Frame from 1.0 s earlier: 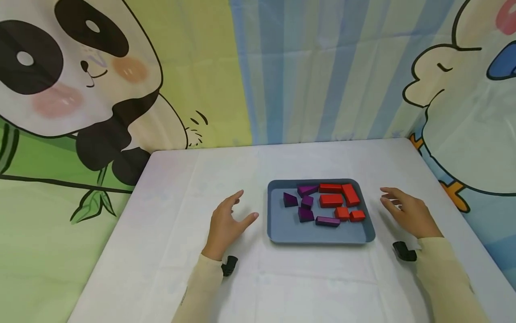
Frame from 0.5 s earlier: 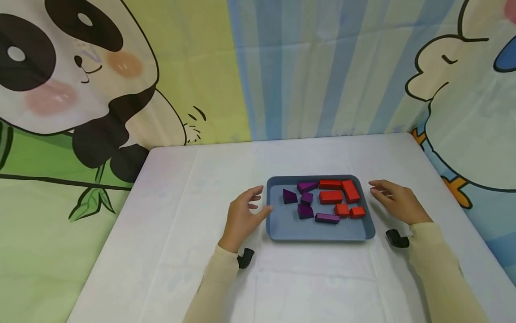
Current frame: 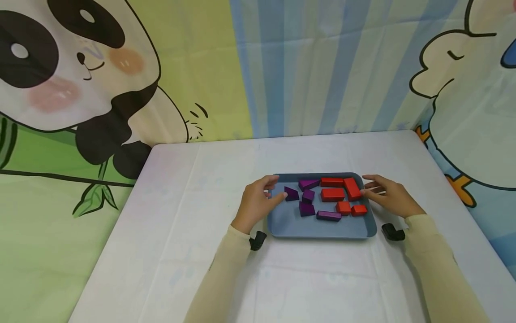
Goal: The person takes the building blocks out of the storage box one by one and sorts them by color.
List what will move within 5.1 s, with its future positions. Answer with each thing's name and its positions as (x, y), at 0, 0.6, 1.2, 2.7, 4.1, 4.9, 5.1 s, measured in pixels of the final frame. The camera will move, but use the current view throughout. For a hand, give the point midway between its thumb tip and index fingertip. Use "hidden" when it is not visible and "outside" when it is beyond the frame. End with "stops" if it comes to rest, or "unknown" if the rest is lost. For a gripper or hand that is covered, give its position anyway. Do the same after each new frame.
purple wedge block: (292, 194) (292, 194) (291, 193) (267, 177) (255, 188) stops
left hand: (281, 186) (292, 180) (289, 194) (263, 178) (250, 185) (258, 176) (261, 177)

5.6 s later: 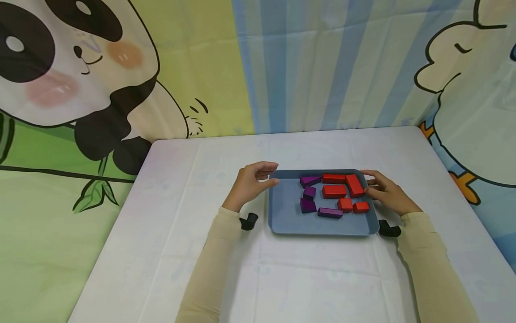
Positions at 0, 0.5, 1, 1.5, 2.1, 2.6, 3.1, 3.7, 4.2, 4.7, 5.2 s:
purple wedge block: (308, 205) (308, 205) (308, 205) (308, 205) (308, 206) (309, 203) (306, 192) (276, 179) (250, 173) (237, 173) (234, 180)
left hand: (276, 174) (290, 177) (298, 178) (307, 194) (305, 208) (308, 203) (305, 192) (275, 176) (247, 170) (234, 170) (230, 177)

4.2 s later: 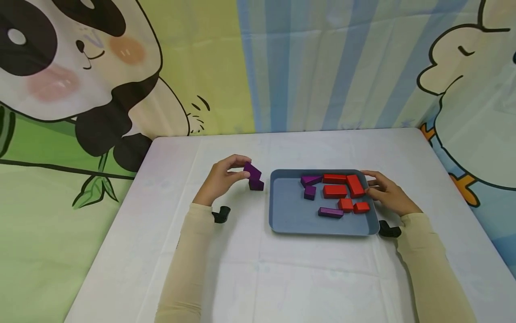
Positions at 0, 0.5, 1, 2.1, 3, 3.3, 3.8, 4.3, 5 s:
purple wedge block: (252, 171) (240, 171) (235, 179) (236, 183) stops
left hand: (248, 168) (235, 168) (231, 176) (228, 174) (246, 165) (256, 165) (274, 166) (288, 166) (300, 169)

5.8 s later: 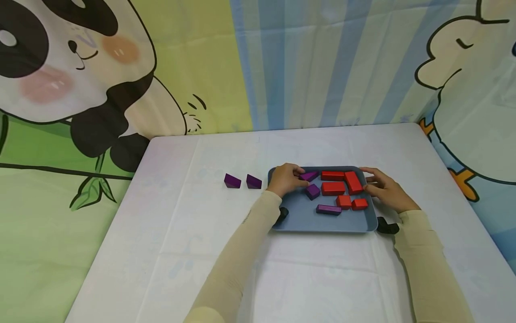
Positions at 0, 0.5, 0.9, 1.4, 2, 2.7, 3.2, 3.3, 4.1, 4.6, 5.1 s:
long purple wedge block: (309, 177) (309, 176) (310, 170) (306, 168) (273, 173) (234, 172) (216, 170) (212, 171) (210, 180) stops
left hand: (305, 180) (305, 178) (308, 171) (299, 168) (266, 172) (227, 171) (208, 168) (205, 169) (203, 178) (204, 177) (205, 166)

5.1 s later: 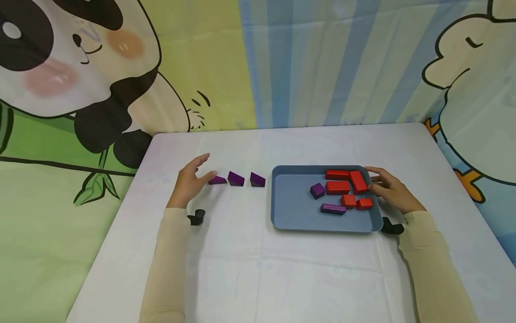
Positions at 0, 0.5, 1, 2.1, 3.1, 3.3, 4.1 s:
left hand: (209, 163) (227, 163) (248, 165) (297, 165) (320, 183) (321, 187) (321, 187)

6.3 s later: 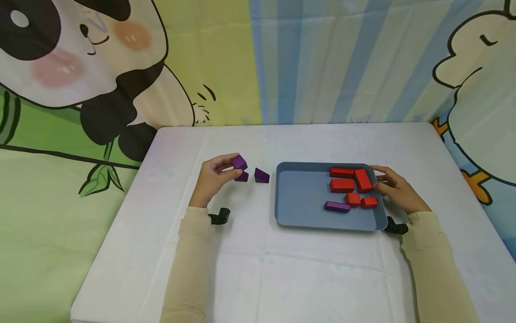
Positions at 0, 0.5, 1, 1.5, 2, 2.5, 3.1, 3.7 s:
purple cube block: (239, 162) (208, 160) (200, 167) (203, 173) stops
left hand: (237, 164) (206, 159) (197, 167) (201, 173) (197, 173) (205, 166) (243, 171) (277, 179)

